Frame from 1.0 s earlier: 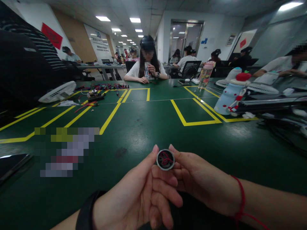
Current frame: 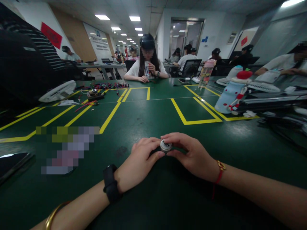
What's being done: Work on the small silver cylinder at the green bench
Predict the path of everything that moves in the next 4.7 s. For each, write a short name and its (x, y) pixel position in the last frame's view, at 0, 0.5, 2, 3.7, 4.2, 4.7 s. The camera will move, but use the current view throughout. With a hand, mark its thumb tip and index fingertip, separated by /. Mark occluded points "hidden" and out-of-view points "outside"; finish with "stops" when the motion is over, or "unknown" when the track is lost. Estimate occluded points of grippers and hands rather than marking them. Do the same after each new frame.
small silver cylinder: (166, 147) (166, 150) (272, 135) (264, 134) (264, 134) hidden
left hand: (164, 153)/(169, 147) (163, 142)/(167, 145) (116, 144)/(116, 147) (115, 146)/(116, 148) stops
right hand: (169, 155)/(164, 141) (166, 159)/(166, 135) (263, 136)/(273, 127) unknown

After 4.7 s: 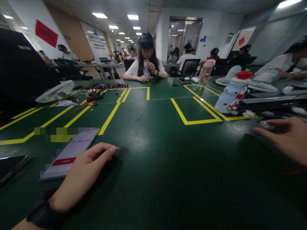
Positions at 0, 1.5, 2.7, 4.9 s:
small silver cylinder: hidden (168, 152) (256, 131) (256, 131)
left hand: (118, 147)/(119, 150) (167, 144)/(168, 146) (116, 145)/(118, 144) (118, 148)/(120, 149)

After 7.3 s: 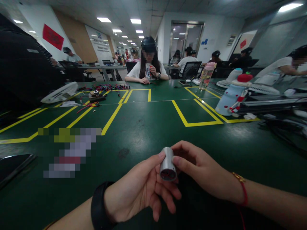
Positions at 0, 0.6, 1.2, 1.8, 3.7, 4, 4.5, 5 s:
small silver cylinder: (168, 164) (169, 151) (171, 151) (203, 133) (256, 133) stops
left hand: (161, 152)/(178, 183) (171, 158)/(172, 160) (168, 141)/(171, 142) (154, 151)/(156, 146) (115, 148)/(115, 149) (114, 149)/(114, 150) stops
right hand: (172, 161)/(168, 155) (171, 158)/(167, 145) (170, 161)/(168, 141) (202, 138)/(202, 127) (262, 128)/(265, 126) (262, 127)/(267, 128) unknown

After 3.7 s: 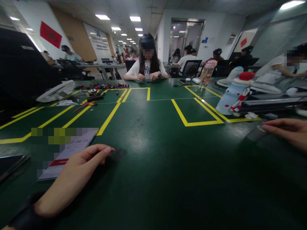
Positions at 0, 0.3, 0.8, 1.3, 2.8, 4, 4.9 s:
small silver cylinder: (257, 133) (257, 133) (257, 133) (259, 133) (166, 153) hidden (252, 134)
left hand: (111, 149)/(112, 149) (110, 150)/(111, 151) (112, 150)/(113, 151) (113, 150)/(113, 152) (159, 141)/(160, 142) (121, 150)/(121, 149) (120, 152)/(122, 152)

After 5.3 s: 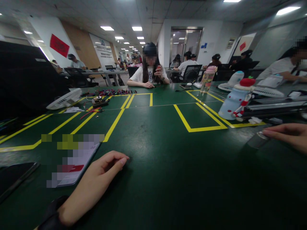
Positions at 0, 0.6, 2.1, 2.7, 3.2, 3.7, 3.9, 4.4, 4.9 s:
small silver cylinder: (258, 140) (258, 140) (170, 163) (173, 159) (179, 158) (259, 139) stops
left hand: (126, 160)/(128, 160) (126, 160)/(128, 160) (127, 161)/(129, 159) (165, 150)/(167, 151) (166, 165)/(167, 157) (126, 158)/(129, 159) (126, 158)/(129, 158) (129, 161)/(130, 161) (128, 164)/(129, 163)
right hand: (265, 133)/(271, 133) (264, 131)/(271, 133) (172, 175)/(170, 157) (174, 170)/(169, 152) (178, 167)/(176, 151) (249, 143)/(264, 126) (212, 155)/(211, 137) (241, 129)/(240, 126) (269, 132)/(273, 133)

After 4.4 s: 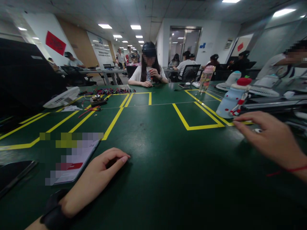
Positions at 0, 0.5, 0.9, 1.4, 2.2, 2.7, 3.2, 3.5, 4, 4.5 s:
small silver cylinder: (257, 133) (257, 133) (257, 133) (257, 133) (253, 138) (221, 142) (169, 157) (171, 157) (173, 157) (263, 134)
left hand: (128, 158)/(130, 158) (127, 161)/(129, 160) (126, 160)/(129, 160) (126, 161)/(128, 160) (125, 161)/(127, 161) (128, 159)/(131, 159) (154, 154)/(160, 152) (168, 150)/(169, 153) (168, 166)/(168, 164) (127, 150)/(129, 152)
right hand: (237, 127)/(237, 124) (264, 129)/(268, 131) (264, 131)/(263, 131) (261, 132)/(261, 129) (252, 140)/(257, 132) (220, 148)/(220, 136) (168, 172)/(167, 148) (168, 172)/(169, 155) (171, 170)/(173, 153) (252, 136)/(261, 127)

